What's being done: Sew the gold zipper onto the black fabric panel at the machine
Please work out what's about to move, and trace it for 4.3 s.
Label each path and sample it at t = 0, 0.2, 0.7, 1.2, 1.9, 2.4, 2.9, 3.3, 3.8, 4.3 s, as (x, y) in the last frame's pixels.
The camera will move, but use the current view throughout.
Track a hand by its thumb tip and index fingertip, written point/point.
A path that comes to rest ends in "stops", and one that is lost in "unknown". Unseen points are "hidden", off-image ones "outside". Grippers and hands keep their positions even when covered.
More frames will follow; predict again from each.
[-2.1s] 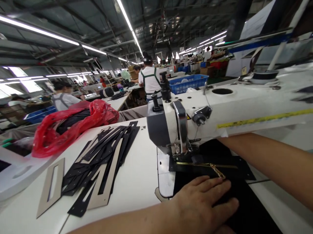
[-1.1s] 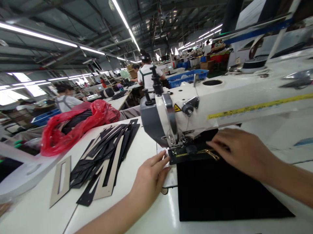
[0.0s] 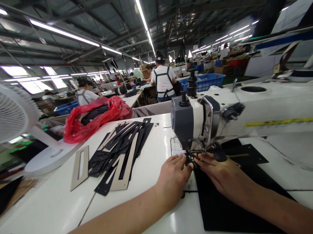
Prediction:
black fabric panel with framed gold zipper: (235, 177) (235, 175) (234, 173) (232, 170) (235, 169) (268, 211) outside outside outside outside
left hand: (190, 168)/(193, 165) (191, 167)/(194, 165) (191, 165)/(193, 164) (190, 162)/(192, 163) (190, 164)/(192, 165) (201, 201)/(197, 186) outside outside outside outside
right hand: (205, 164)/(192, 161) (205, 164)/(192, 161) (204, 162)/(194, 162) (204, 161)/(193, 161) (203, 161)/(193, 159) outside/(231, 184) outside outside unknown

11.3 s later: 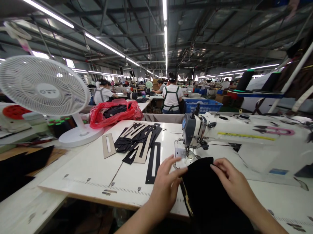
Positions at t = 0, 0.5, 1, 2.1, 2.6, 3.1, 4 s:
black fabric panel with gold zipper: (208, 198) (216, 205) (220, 209) (210, 189) (217, 186) (216, 182) (213, 181)
left hand: (183, 179)/(187, 168) (197, 210)/(199, 207) (197, 208)/(200, 207) (187, 193)/(192, 171) (204, 204)/(198, 166) (202, 201)/(197, 164) (206, 199)/(197, 166)
right hand: (210, 166)/(212, 166) (203, 165)/(205, 167) (204, 166)/(206, 168) (209, 164)/(204, 156) (224, 167)/(229, 171) (201, 181)/(197, 163) (198, 170)/(194, 157)

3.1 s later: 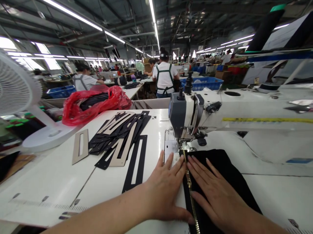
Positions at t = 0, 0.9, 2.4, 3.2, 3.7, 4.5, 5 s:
black fabric panel with gold zipper: (218, 190) (214, 186) (215, 190) (212, 189) (212, 182) (213, 186) (212, 177)
black slotted leather strip: (136, 162) (136, 162) (155, 192) (185, 189) (181, 179) (183, 185) (185, 180)
left hand: (197, 220)/(191, 163) (202, 221)/(192, 165) (149, 212)/(160, 182) (177, 170)/(183, 163) (175, 173)/(184, 163) (175, 169)/(182, 162) (181, 166)/(184, 162)
right hand: (197, 186)/(191, 163) (193, 168)/(189, 151) (195, 179)/(188, 161) (194, 185)/(184, 162) (184, 188)/(178, 161) (191, 181)/(183, 162) (199, 184)/(183, 165)

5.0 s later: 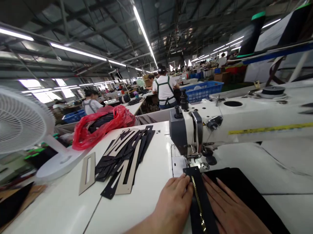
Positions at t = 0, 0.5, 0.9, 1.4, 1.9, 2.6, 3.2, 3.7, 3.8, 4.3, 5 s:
black fabric panel with gold zipper: (232, 203) (227, 183) (225, 180) (224, 178) (224, 181) (227, 187) (230, 186) (226, 178) (225, 176) (224, 170) (224, 173)
black slotted leather strip: (201, 208) (201, 191) (200, 188) (199, 186) (199, 190) (200, 191) (200, 191) (200, 184) (199, 182) (197, 170) (201, 177)
left hand: (193, 190)/(196, 183) (193, 177)/(196, 172) (192, 175)/(196, 170) (191, 174)/(195, 170) (194, 173)/(195, 173) (191, 176)/(194, 174) (194, 187)/(198, 184) (191, 180)/(195, 176) (191, 176)/(193, 174) (190, 182)/(196, 171) (197, 183)/(200, 178)
right hand: (218, 212)/(195, 188) (215, 194)/(196, 174) (213, 191)/(193, 171) (210, 191)/(193, 171) (213, 191)/(195, 169) (212, 190)/(194, 170) (217, 198)/(197, 177) (210, 185)/(192, 168) (208, 181)/(191, 165) (197, 179)/(191, 169) (201, 162)/(201, 169)

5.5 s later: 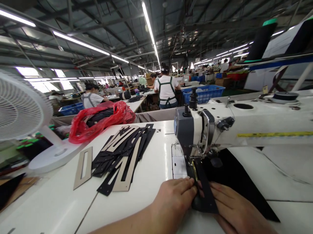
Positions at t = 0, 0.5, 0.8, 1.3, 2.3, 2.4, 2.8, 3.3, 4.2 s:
black fabric panel with gold zipper: (225, 179) (227, 178) (224, 171) (223, 165) (219, 160) stops
black slotted leather strip: (198, 177) (198, 177) (196, 171) (196, 165) (194, 162) stops
left hand: (196, 194)/(202, 188) (196, 195)/(201, 192) (195, 186)/(198, 185) (189, 178)/(193, 175) (189, 172)/(189, 173) stops
right hand: (215, 203)/(198, 193) (217, 205)/(199, 197) (215, 196)/(198, 189) (207, 177)/(202, 184) (203, 168)/(196, 171) (203, 168)/(197, 171) (203, 167)/(197, 170) (203, 167)/(197, 168) (204, 165)/(199, 166)

